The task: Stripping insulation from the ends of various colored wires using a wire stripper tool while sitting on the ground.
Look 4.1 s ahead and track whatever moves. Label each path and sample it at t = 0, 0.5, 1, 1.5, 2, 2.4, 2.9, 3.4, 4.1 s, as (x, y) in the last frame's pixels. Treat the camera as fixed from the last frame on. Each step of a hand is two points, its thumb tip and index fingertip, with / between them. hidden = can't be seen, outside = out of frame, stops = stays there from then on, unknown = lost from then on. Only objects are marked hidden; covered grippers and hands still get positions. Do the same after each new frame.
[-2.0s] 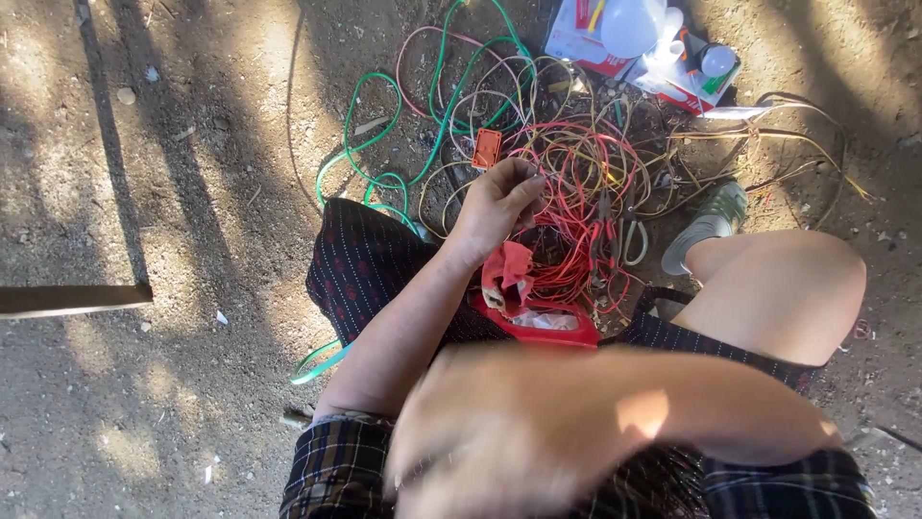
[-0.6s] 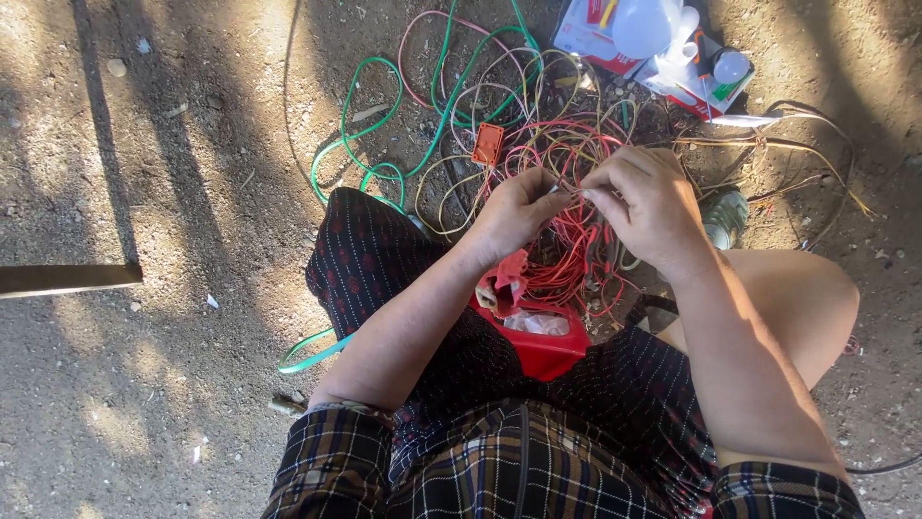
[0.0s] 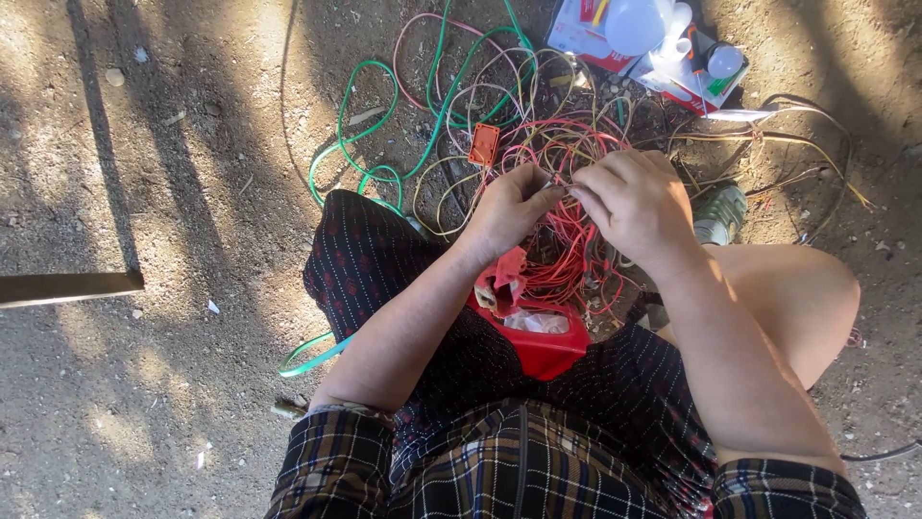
green electrical cable: (380, 170) (381, 172) (381, 172) (381, 171) (381, 167) (394, 165) (401, 143) (411, 114) (389, 121)
left hand: (555, 193)/(552, 197) (554, 192)/(550, 196) (555, 200)/(553, 199) (559, 201)/(564, 192) (553, 194)/(563, 182) (551, 182)/(556, 172) (554, 173)/(552, 172) (543, 165)/(541, 162) (528, 175)/(529, 160)
right hand: (578, 188)/(580, 178) (572, 186)/(591, 191) (570, 189)/(571, 162) (574, 179)/(573, 176) (577, 178)/(578, 179) (599, 154)/(594, 145) (583, 239)/(601, 235) (577, 246)/(596, 244) (567, 246)/(594, 244)

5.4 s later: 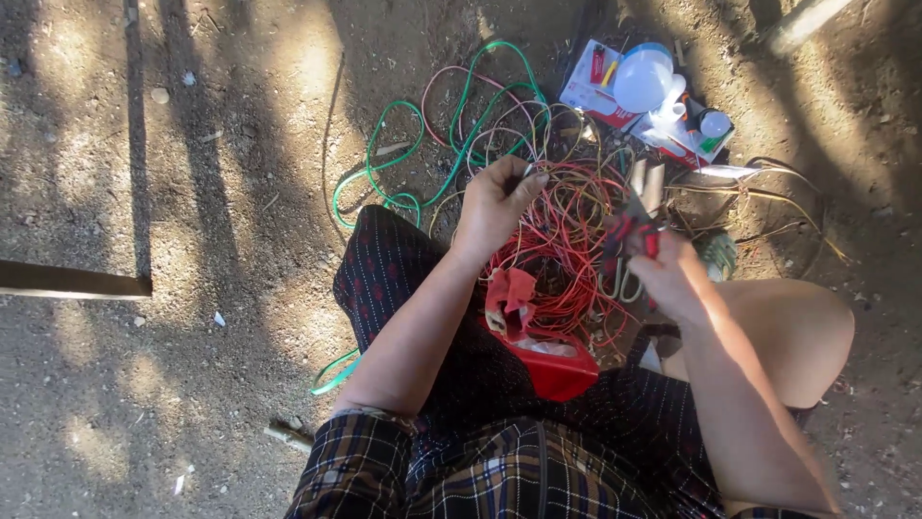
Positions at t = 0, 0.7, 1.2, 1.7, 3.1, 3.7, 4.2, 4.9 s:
green electrical cable: (399, 196) (418, 184) (414, 185) hidden (415, 188) stops
red and black pliers: (631, 235) (603, 241) (605, 227) (604, 224) (582, 277) (619, 234) (606, 222) (604, 222)
right hand: (617, 260)/(618, 257) (607, 274)/(603, 221) (620, 256)/(633, 203) (625, 249)/(633, 200) (577, 308)/(545, 274) (623, 259)/(641, 208) (626, 245)/(643, 195) (622, 246)/(636, 197)

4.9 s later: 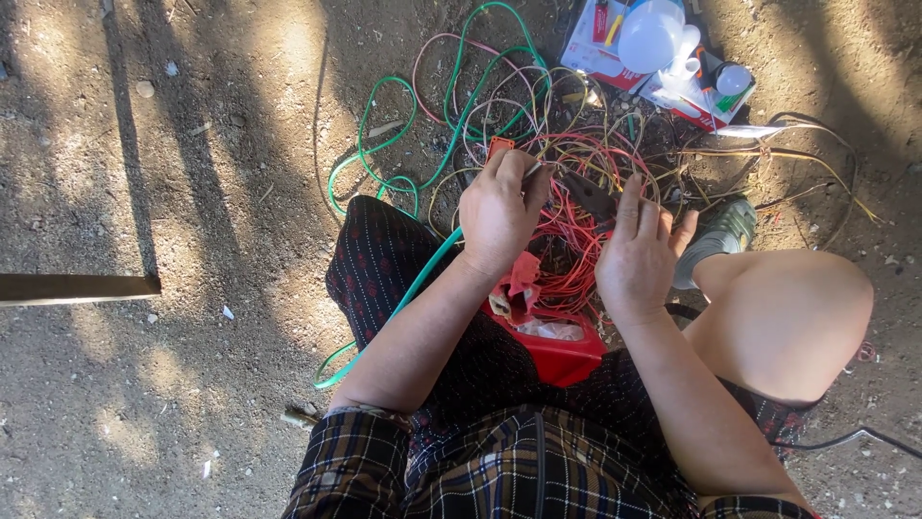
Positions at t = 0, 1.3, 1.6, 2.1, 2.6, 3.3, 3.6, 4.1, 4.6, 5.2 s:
red and black pliers: (601, 208) (581, 256) (616, 220) (613, 206) (612, 206) (604, 237) (592, 266) (600, 261) (586, 288) (626, 239)
left hand: (550, 168)/(532, 175) (548, 169)/(536, 170) (541, 167)/(548, 151) (566, 173)/(572, 159) (570, 178)/(566, 176) (565, 181)/(571, 177) (566, 187)/(575, 186) (560, 200)/(564, 188) (572, 199)/(576, 192) (565, 189)/(568, 183)
right hand: (624, 229)/(637, 177) (578, 293)/(555, 256) (619, 241)/(634, 186) (640, 227)/(656, 171) (644, 214)/(653, 169) (600, 266)/(600, 224) (577, 300)/(563, 283) (586, 293)/(574, 282) (596, 322)/(542, 280) (625, 276)/(628, 213)

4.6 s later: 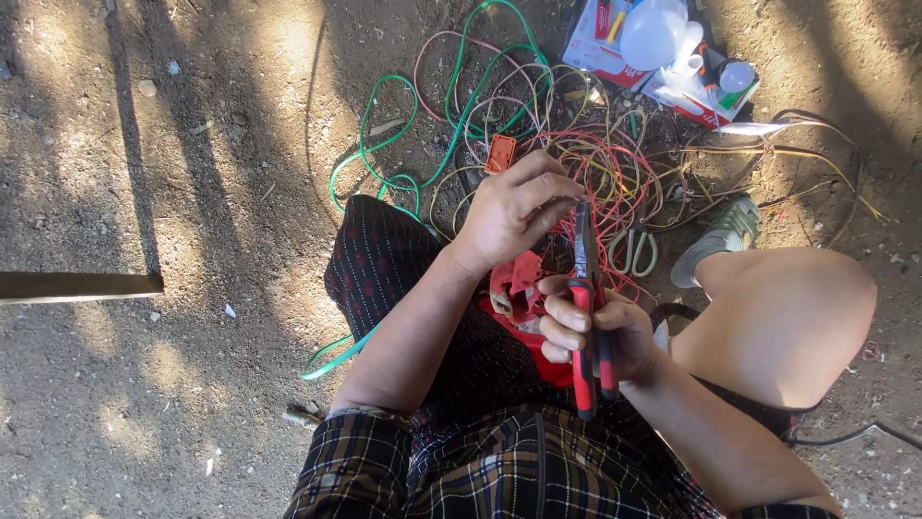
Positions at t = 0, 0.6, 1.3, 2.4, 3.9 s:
red and black pliers: (589, 288) (629, 238) (622, 218) (612, 208) (588, 293)
left hand: (575, 198)/(579, 191) (568, 188)/(570, 182) (565, 189)/(562, 186) (555, 188)/(561, 179) (555, 190)/(561, 169)
right hand: (599, 323)/(545, 280) (629, 276)/(632, 212) (647, 249)/(654, 187) (647, 226)/(648, 173) (604, 324)/(552, 272)

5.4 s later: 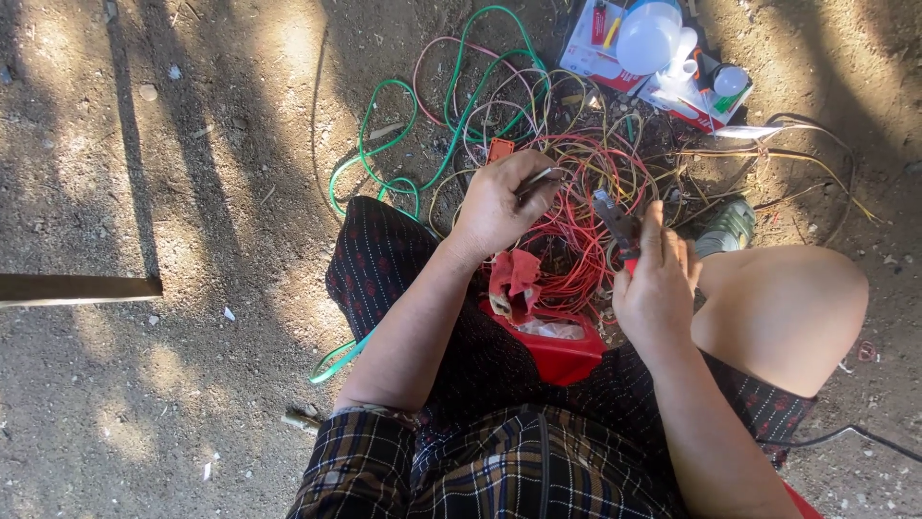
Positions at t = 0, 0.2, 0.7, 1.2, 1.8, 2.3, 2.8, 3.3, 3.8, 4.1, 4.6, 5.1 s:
red and black pliers: (622, 231) (621, 225) (613, 220) (596, 253) (598, 291) (611, 291) (605, 306) (621, 257) (606, 260) stops
left hand: (552, 185)/(554, 176) (554, 186)/(557, 177) (554, 191)/(557, 179) (556, 195)/(559, 183) (564, 195)/(565, 194) (574, 200)/(579, 198) (547, 168)/(553, 161) (570, 190)/(563, 185) (574, 196)/(566, 185) (573, 199)/(564, 190) (575, 199)/(566, 190) (571, 193)/(562, 182)
right hand: (634, 265)/(654, 205) (639, 254)/(661, 195) (633, 251)/(654, 191) (586, 283)/(582, 247) (607, 325)/(550, 279) (636, 310)/(569, 261) (624, 326)/(551, 288) (598, 279)/(594, 261) (591, 278)/(585, 272) (585, 275)/(581, 271) (582, 273)/(582, 268) (584, 273)/(585, 252)

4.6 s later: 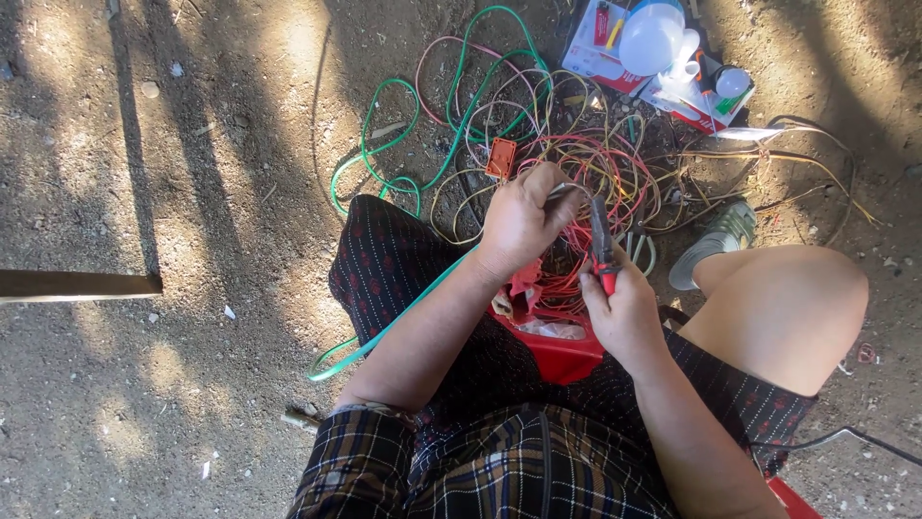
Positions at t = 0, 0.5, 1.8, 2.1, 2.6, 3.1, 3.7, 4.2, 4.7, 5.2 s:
red and black pliers: (604, 257) (609, 257) (614, 254) (612, 248) (620, 239) (618, 240) (650, 234) (640, 235) (637, 234) (633, 240)
left hand: (578, 200)/(569, 191) (574, 195)/(565, 183) (572, 192)/(581, 186) (572, 192)/(583, 186) (578, 198)/(590, 195) (575, 200)/(585, 194) (566, 187)/(591, 171) (570, 195)/(591, 187) (569, 192)/(592, 189) (571, 194)/(577, 189)
right hand: (584, 274)/(584, 269) (586, 275)/(587, 253) (604, 269)/(627, 222) (617, 270)/(634, 218) (615, 262)/(633, 216) (613, 266)/(630, 218) (658, 259)/(687, 199) (650, 257)/(671, 204) (646, 257)/(664, 205) (637, 261)/(649, 213)

